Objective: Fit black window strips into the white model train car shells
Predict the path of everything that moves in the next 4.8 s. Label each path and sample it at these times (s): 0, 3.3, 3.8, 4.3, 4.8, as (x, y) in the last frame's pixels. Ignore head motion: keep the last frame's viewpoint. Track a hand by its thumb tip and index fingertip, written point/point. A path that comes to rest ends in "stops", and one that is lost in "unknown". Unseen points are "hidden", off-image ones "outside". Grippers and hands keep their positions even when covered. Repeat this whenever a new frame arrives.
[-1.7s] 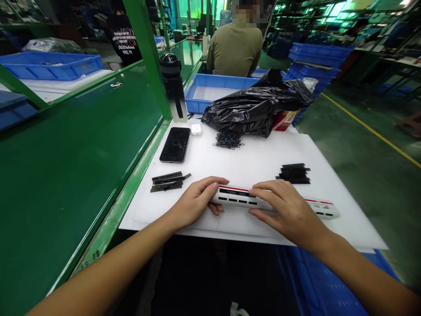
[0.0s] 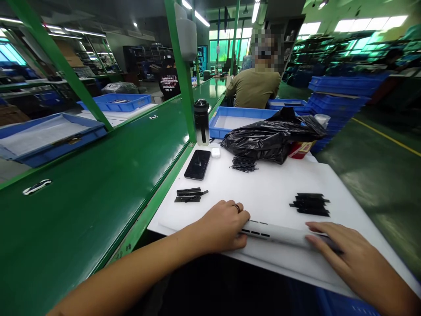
white model train car shell: (283, 234) hidden hidden hidden (49, 261)
white model train car shell: hidden hidden (380, 223) outside (277, 236)

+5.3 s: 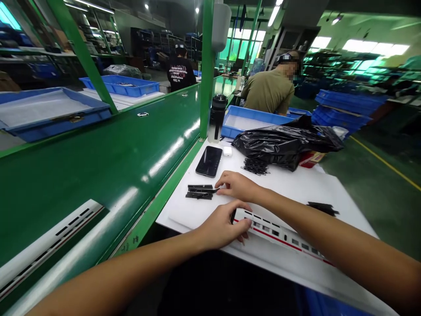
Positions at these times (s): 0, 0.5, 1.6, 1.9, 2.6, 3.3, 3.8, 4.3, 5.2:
white model train car shell: (286, 237) (296, 241) (298, 241) (289, 230) (297, 234) (298, 235) (297, 235) (299, 238) (296, 240)
black slotted window frame strip: hidden hidden hidden (273, 201) (261, 218) (256, 220) (253, 222) (255, 223) (256, 231)
left hand: (252, 221)/(252, 214) (252, 219)/(251, 212) (252, 216)/(250, 210) (251, 211)/(249, 208) (247, 207)/(250, 210) (245, 205)/(250, 209) (250, 211)/(250, 208) (251, 217)/(250, 209) (253, 229)/(250, 216)
right hand: (218, 193)/(215, 190) (248, 174)/(246, 172) (265, 166)/(259, 167) (272, 200)/(265, 193) (273, 223)/(260, 215) (261, 223)/(249, 216) (260, 225)/(252, 216) (261, 226)/(256, 214) (274, 234)/(267, 222)

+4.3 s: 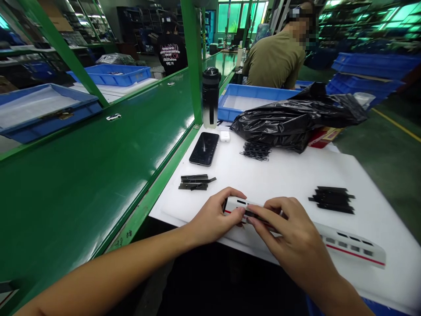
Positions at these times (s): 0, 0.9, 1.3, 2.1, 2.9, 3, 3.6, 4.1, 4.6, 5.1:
white model train car shell: (303, 231) (300, 233) (306, 236) (290, 225) (289, 219) (291, 220) (290, 218) (289, 220) (292, 226) (296, 231)
black slotted window frame strip: (251, 215) (253, 222) (254, 224) hidden hidden hidden hidden hidden hidden hidden
black slotted window frame strip: hidden hidden hidden hidden (266, 173) (269, 186) (257, 209) (257, 215) (250, 218) (253, 222)
left hand: (247, 208)/(247, 199) (249, 221)/(247, 206) (252, 221)/(248, 207) (239, 208)/(244, 192) (240, 199)/(247, 198) (240, 198)/(247, 199) (238, 195)/(246, 199) (242, 205)/(244, 204) (247, 217)/(248, 215) (250, 218)/(249, 216)
right hand: (258, 218)/(252, 205) (274, 226)/(267, 211) (267, 225)/(267, 213) (269, 169)/(268, 170) (281, 180)/(279, 179) (287, 194)/(284, 194) (283, 219)/(275, 220) (266, 217)/(265, 204) (261, 221)/(272, 231) (258, 219)/(279, 234)

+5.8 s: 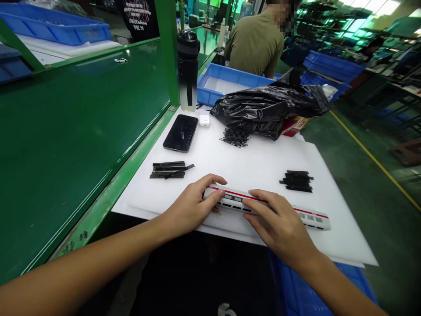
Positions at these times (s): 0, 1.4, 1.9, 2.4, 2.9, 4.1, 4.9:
white model train car shell: (267, 206) (262, 211) (264, 206) (269, 206) (274, 207) (280, 214) (281, 219)
dark tinted window strip: (179, 169) (176, 169) (241, 161) (241, 202) (239, 204) (238, 213) hidden
left hand: (225, 190)/(226, 185) (227, 204)/(230, 192) (222, 193)/(230, 186) (221, 190)/(230, 184) (226, 200)/(228, 190) (220, 210)/(236, 194) (234, 222)/(239, 203)
right hand: (251, 214)/(244, 201) (193, 169)/(188, 165) (253, 168)/(251, 169) (259, 207)/(260, 208) (254, 205)/(256, 197) (260, 216)/(253, 199) (252, 222)/(245, 202)

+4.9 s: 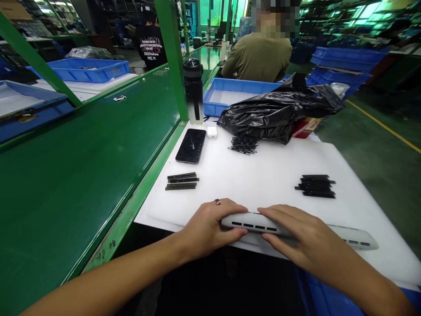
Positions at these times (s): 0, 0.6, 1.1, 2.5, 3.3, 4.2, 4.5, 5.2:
white model train car shell: (297, 230) (294, 225) (287, 219) (286, 220) (284, 220) (286, 221) (286, 222) (289, 227)
dark tinted window strip: hidden hidden hidden (311, 178) (283, 198) (246, 216) (246, 216) (251, 216)
left hand: (248, 233)/(251, 213) (244, 228)/(244, 202) (234, 213)/(239, 201) (233, 214)/(240, 204) (231, 205)/(242, 205) (232, 204)/(242, 206) (235, 212)/(244, 207) (234, 208)/(243, 207)
right hand: (267, 234)/(258, 212) (271, 228)/(266, 210) (313, 185)/(312, 171) (319, 178)/(320, 178) (295, 202)/(291, 199) (257, 222)/(248, 221) (254, 223)/(247, 220) (269, 223)/(266, 213)

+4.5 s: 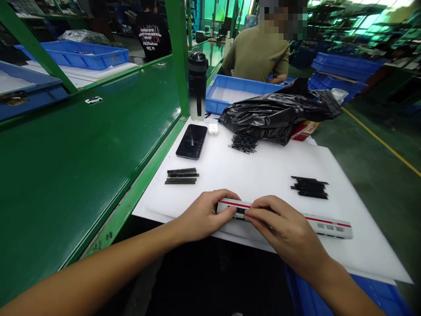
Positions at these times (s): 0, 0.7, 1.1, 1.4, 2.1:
left hand: (235, 207)/(242, 203) (233, 203)/(242, 203) (233, 197)/(239, 200) (232, 194)/(238, 197) (237, 209)/(241, 207)
right hand: (252, 218)/(246, 215) (266, 219)/(263, 210) (263, 211)/(257, 204) (258, 206)/(254, 203) (262, 217)/(256, 212)

